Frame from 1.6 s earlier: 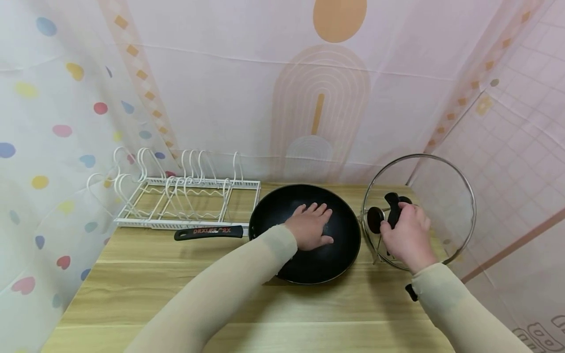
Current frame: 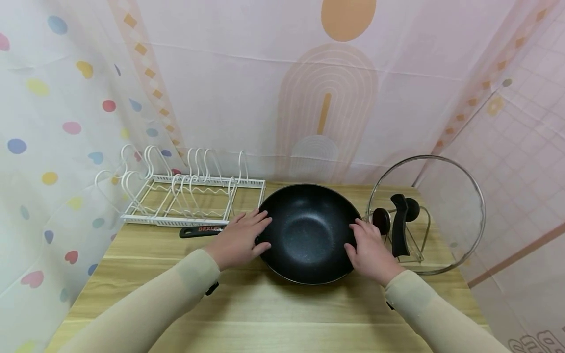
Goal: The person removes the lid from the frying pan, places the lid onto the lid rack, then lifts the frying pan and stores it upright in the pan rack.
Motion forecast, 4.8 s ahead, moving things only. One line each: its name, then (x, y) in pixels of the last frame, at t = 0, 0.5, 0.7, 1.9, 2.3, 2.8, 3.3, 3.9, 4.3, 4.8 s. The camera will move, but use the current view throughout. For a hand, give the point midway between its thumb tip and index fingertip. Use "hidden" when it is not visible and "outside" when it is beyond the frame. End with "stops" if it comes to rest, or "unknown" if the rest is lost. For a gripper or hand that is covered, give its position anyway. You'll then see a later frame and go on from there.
black frying pan: (309, 234) (309, 234) (309, 234) (308, 233) (308, 232) (308, 229) (308, 227) (307, 223) (307, 222) (307, 219)
left hand: (259, 231) (235, 230) (228, 231) (222, 233) stops
right hand: (335, 233) (338, 235) (337, 237) (325, 244) (313, 252) unknown

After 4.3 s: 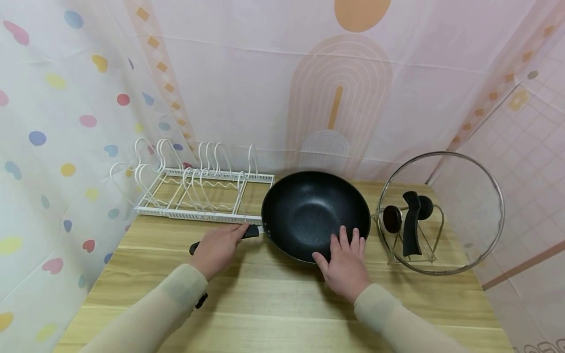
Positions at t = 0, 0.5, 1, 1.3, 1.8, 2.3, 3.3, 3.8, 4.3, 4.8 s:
left hand: (230, 230) (233, 229) (235, 230) (235, 230) (236, 232) (235, 233) (237, 237) (237, 237) (242, 238) (242, 241)

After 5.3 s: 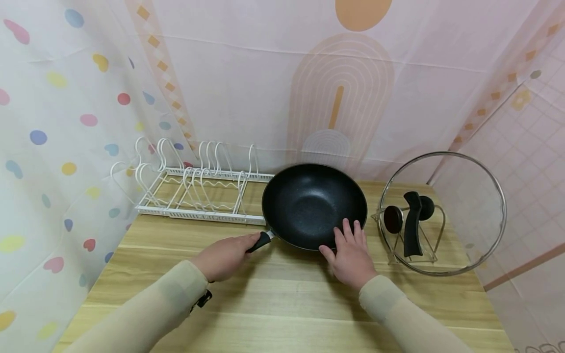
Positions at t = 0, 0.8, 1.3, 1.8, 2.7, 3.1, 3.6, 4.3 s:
left hand: (244, 242) (247, 245) (250, 248) (253, 250) (263, 253) (264, 254) (266, 255) (272, 256)

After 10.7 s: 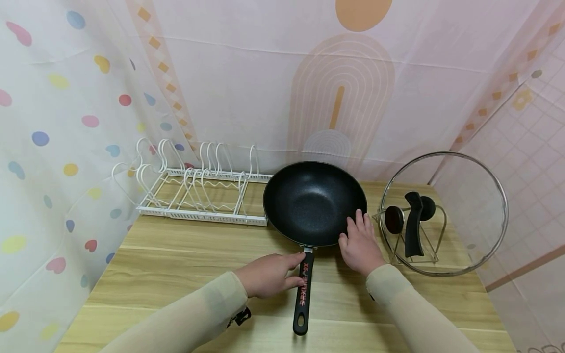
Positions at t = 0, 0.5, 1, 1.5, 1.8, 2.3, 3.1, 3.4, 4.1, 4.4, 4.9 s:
left hand: (293, 266) (293, 266) (293, 263) (293, 256) (295, 258) (297, 260) (301, 256) (304, 255) (306, 252) stops

